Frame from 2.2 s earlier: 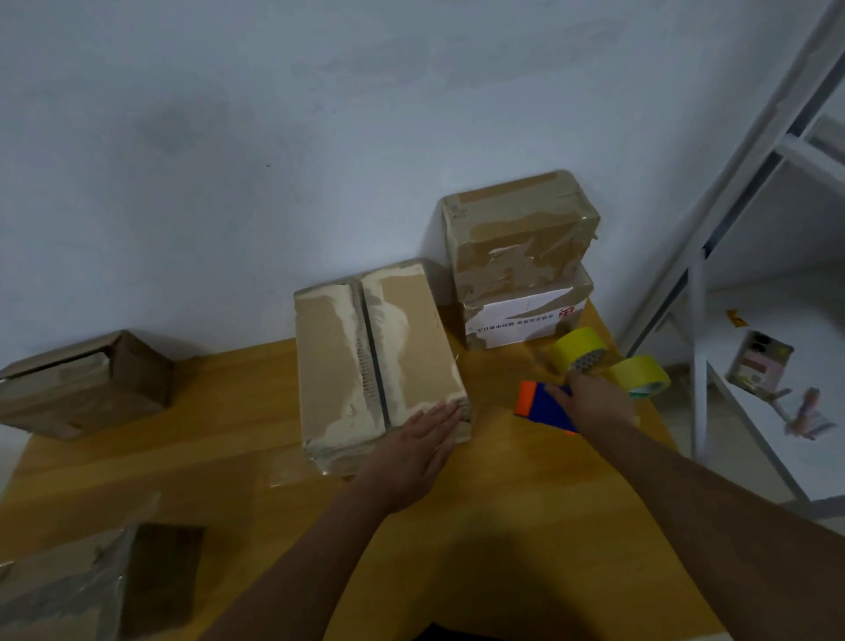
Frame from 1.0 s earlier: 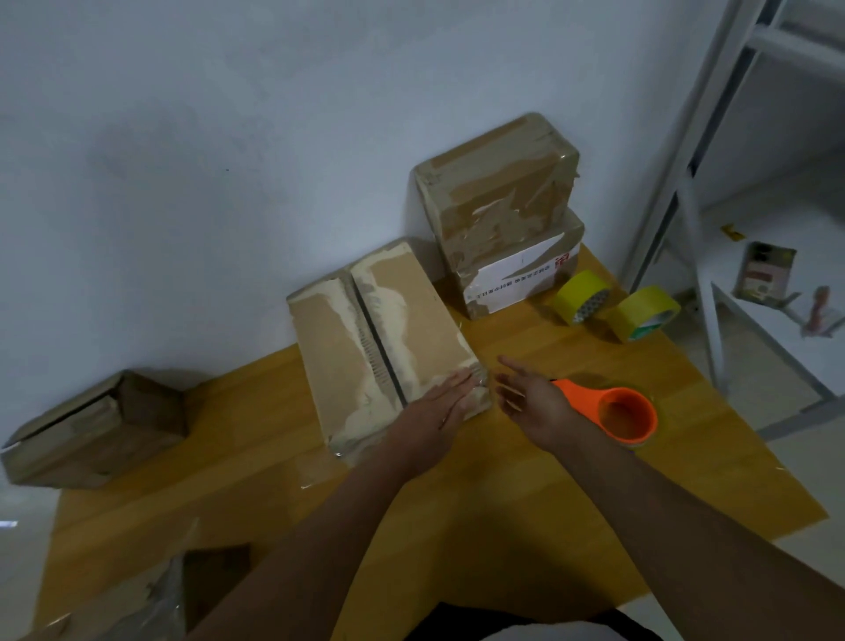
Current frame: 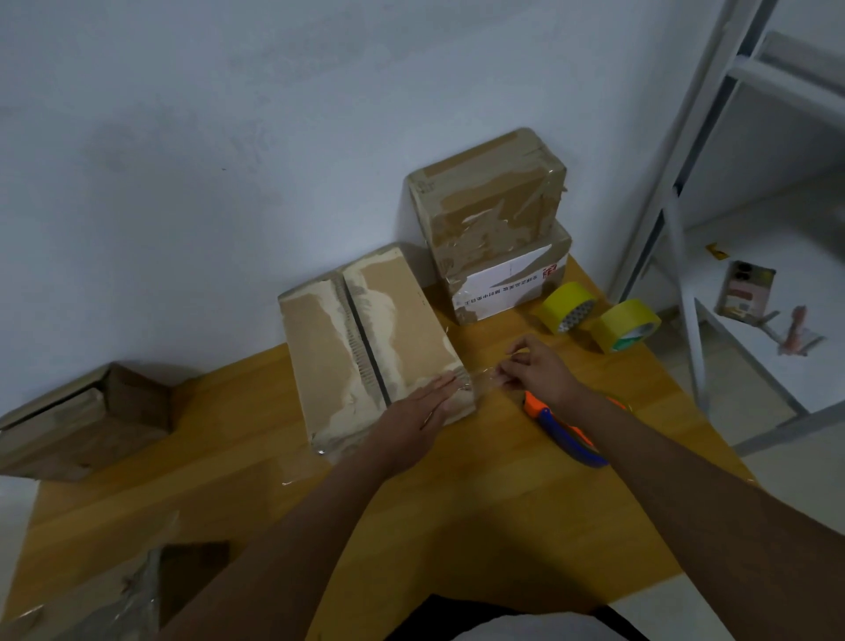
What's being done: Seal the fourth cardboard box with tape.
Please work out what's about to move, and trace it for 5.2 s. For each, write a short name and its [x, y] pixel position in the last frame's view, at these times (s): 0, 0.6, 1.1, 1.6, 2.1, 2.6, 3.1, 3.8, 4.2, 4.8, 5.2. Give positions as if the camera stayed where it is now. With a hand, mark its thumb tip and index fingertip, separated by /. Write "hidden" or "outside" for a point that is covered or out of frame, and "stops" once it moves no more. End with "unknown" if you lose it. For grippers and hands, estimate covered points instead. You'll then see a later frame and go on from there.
left hand: [447, 401]/[459, 376] [448, 405]/[458, 380] [427, 404]/[445, 371] [461, 401]/[447, 374] [464, 389]/[454, 347] [460, 393]/[455, 349] [461, 396]/[454, 349] [402, 338]/[405, 316] [292, 439]/[308, 439] [300, 462]/[308, 467] [305, 479]/[309, 468]
right hand: [504, 364]/[509, 357] [508, 359]/[501, 357] [495, 355]/[496, 333] [504, 354]/[502, 335] [494, 348]/[486, 334] [462, 355]/[466, 343] [471, 395]/[471, 375] [460, 394]/[465, 382] [368, 431]/[369, 419] [333, 452]/[361, 422] [327, 458]/[359, 424]

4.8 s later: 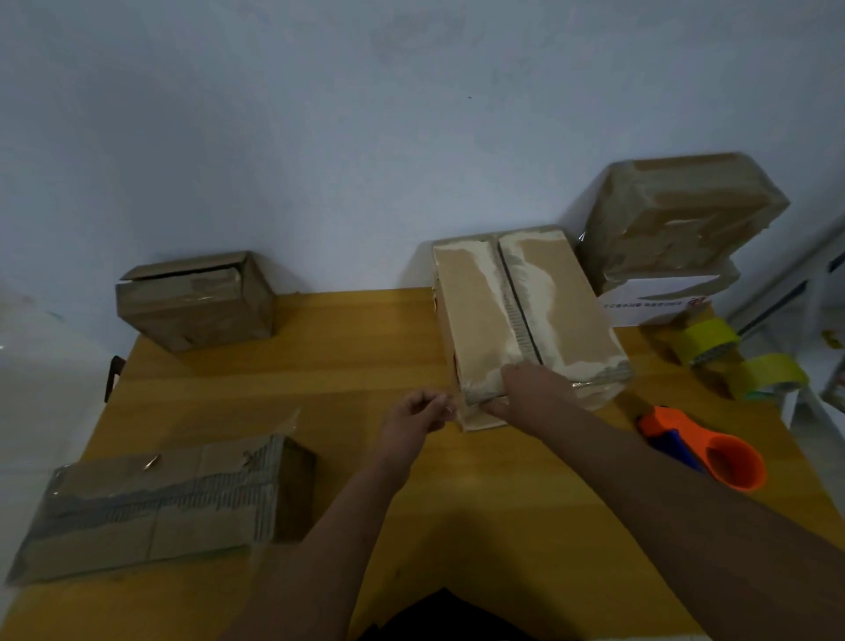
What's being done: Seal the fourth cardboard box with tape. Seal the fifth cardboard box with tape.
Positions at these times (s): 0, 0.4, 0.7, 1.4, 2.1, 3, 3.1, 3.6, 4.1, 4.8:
large cardboard box with torn pale patches: [526, 324] [526, 324] [526, 324] [526, 324] [526, 324] [533, 320] [529, 322] [502, 359] [436, 350] [337, 339]
left hand: [445, 398]/[451, 405] [439, 416]/[446, 407] [441, 396]/[448, 392] [449, 372]/[453, 373] [474, 384]/[463, 368] [494, 403]/[439, 345] [505, 413]/[447, 348] [440, 384]/[438, 371] [374, 356]/[375, 329] [190, 303]/[162, 274]
right hand: [478, 399]/[504, 381] [470, 402]/[500, 381] [469, 401]/[500, 378] [469, 404]/[503, 386] [468, 396]/[498, 375] [606, 387]/[627, 373] [606, 378]/[622, 365] [573, 372]/[596, 353] [493, 330]/[516, 302] [333, 308]/[342, 259]

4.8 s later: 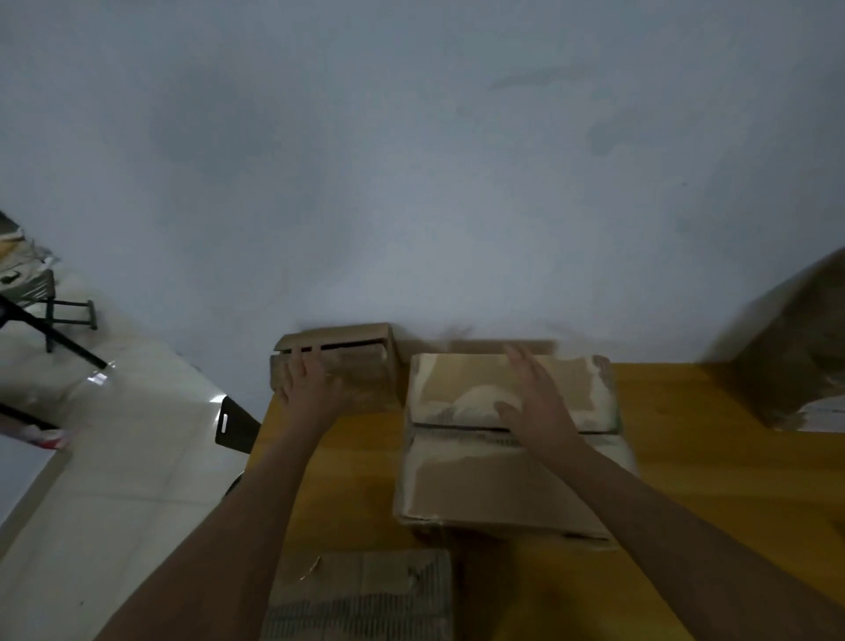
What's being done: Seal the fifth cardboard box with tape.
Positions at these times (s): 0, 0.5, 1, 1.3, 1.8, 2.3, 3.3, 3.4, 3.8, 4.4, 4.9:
large cardboard box with torn pale patches: [512, 443] [497, 424] stops
small brown cardboard box: [338, 367] [335, 367] [340, 297] [465, 265] [840, 477] [774, 567] [773, 547] stops
left hand: [337, 378]/[312, 347] [271, 370]/[268, 371] [252, 290]/[253, 286] [368, 263]/[369, 263] [731, 438]/[727, 439] [665, 545]/[659, 532] [795, 599]/[753, 510] [820, 607]/[774, 514] [829, 602]/[800, 511] outside/[803, 525] [835, 597]/[791, 507]
right hand: [496, 400]/[506, 345] [414, 374]/[413, 357] [415, 353]/[419, 335] [538, 328]/[539, 308] outside outside outside outside outside outside outside

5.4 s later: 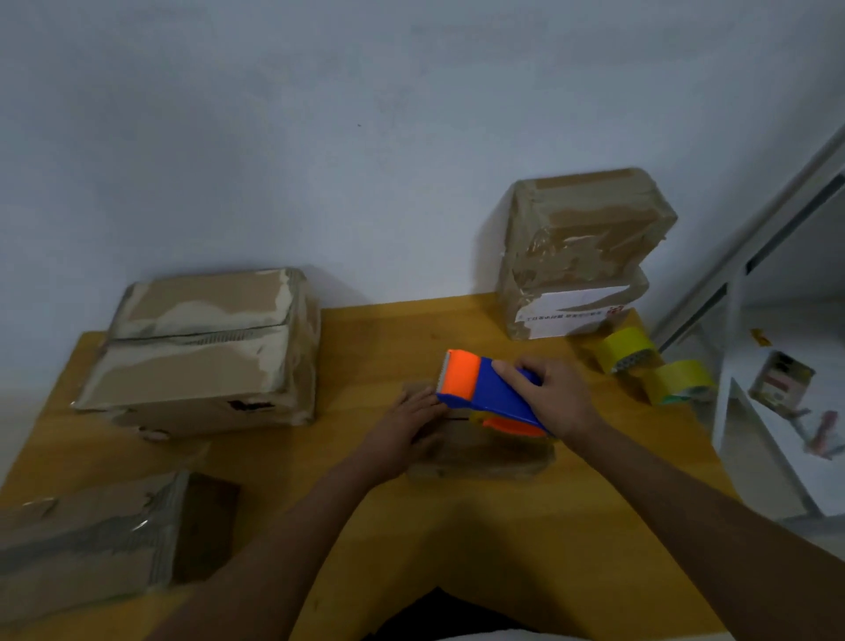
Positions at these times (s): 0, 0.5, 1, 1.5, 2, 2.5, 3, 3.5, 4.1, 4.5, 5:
orange and blue tape dispenser: [491, 393] [492, 389] [488, 389] [496, 386] [500, 385] [507, 390] [513, 408] [506, 402] [531, 398] [516, 400] [510, 395]
left hand: [445, 428]/[450, 407] [438, 365]/[447, 374] [428, 363]/[438, 376] [432, 363]/[443, 373] [402, 359]/[410, 366] [408, 365]/[417, 374] [415, 381]/[422, 390] [408, 373]/[417, 380] [356, 378]/[363, 388] [380, 392]/[371, 398] [402, 402]/[408, 407]
right hand: [497, 362]/[516, 395] [494, 361]/[510, 388] [490, 362]/[508, 387] [499, 360]/[502, 370] [496, 358]/[507, 364] [489, 360]/[510, 379] [488, 382]/[514, 395] [496, 378]/[512, 384] [508, 372]/[535, 381] [497, 376]/[527, 382] [494, 372]/[526, 381]

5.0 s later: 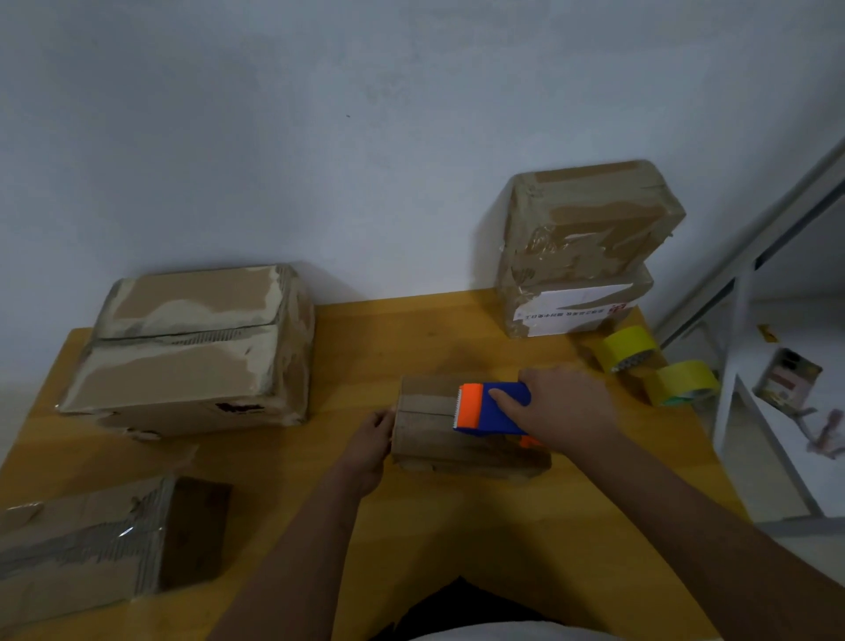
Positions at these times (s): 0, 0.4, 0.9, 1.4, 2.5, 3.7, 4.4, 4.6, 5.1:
orange and blue tape dispenser: [506, 411] [507, 414] [505, 410] [514, 417] [594, 438] [573, 454] [543, 442] [542, 436] [578, 439]
small brown cardboard box: [470, 427] [470, 427] [470, 427] [470, 427] [470, 427] [426, 400] stops
left hand: [398, 408]/[405, 412] [384, 404]/[389, 400] [463, 467]/[443, 370] [465, 469]/[458, 386] [510, 468]/[498, 376] [471, 461]/[469, 374] stops
right hand: [491, 384]/[525, 394] [493, 387]/[525, 394] [490, 383]/[523, 393] [499, 394]/[521, 399] [595, 420]/[599, 426] [579, 438]/[580, 431] [539, 414]/[562, 418] [532, 402]/[560, 409] [580, 421]/[606, 416]

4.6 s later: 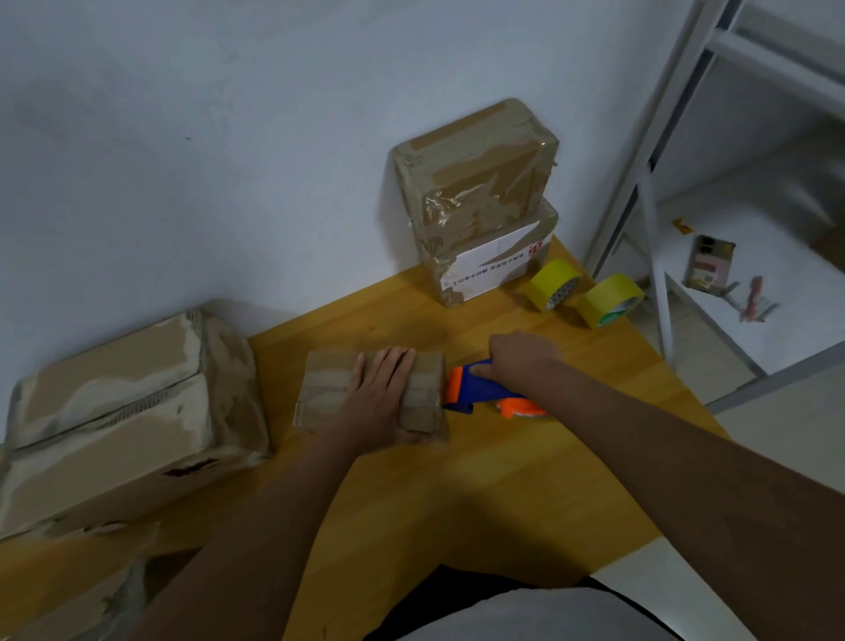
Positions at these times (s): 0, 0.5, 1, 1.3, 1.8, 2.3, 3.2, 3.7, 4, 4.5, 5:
orange and blue tape dispenser: [495, 390] [529, 381] [525, 387] [531, 391] [531, 391] [531, 391] [528, 386] [527, 387] [495, 389] [474, 392] [470, 397]
small brown cardboard box: [371, 395] [371, 395] [368, 382] [368, 382] [350, 378] [383, 362] [397, 362] stops
left hand: [433, 439]/[411, 353] [431, 443]/[409, 355] [421, 453]/[387, 366] [433, 434]/[391, 370] [403, 429]/[376, 370] [413, 433]/[394, 373] [422, 409]/[405, 364] [424, 411]/[404, 364] [412, 376]/[412, 371] [403, 371]/[419, 374] [403, 385]/[417, 389]
right hand: [474, 363]/[502, 360] [521, 366]/[545, 352] [519, 410]/[527, 377] [473, 403]/[446, 406] [422, 423]/[415, 425] [436, 411]/[430, 380] [521, 410]/[535, 379] [533, 372]/[548, 403] [504, 366]/[530, 400] [477, 371]/[510, 392] [471, 378]/[492, 392]

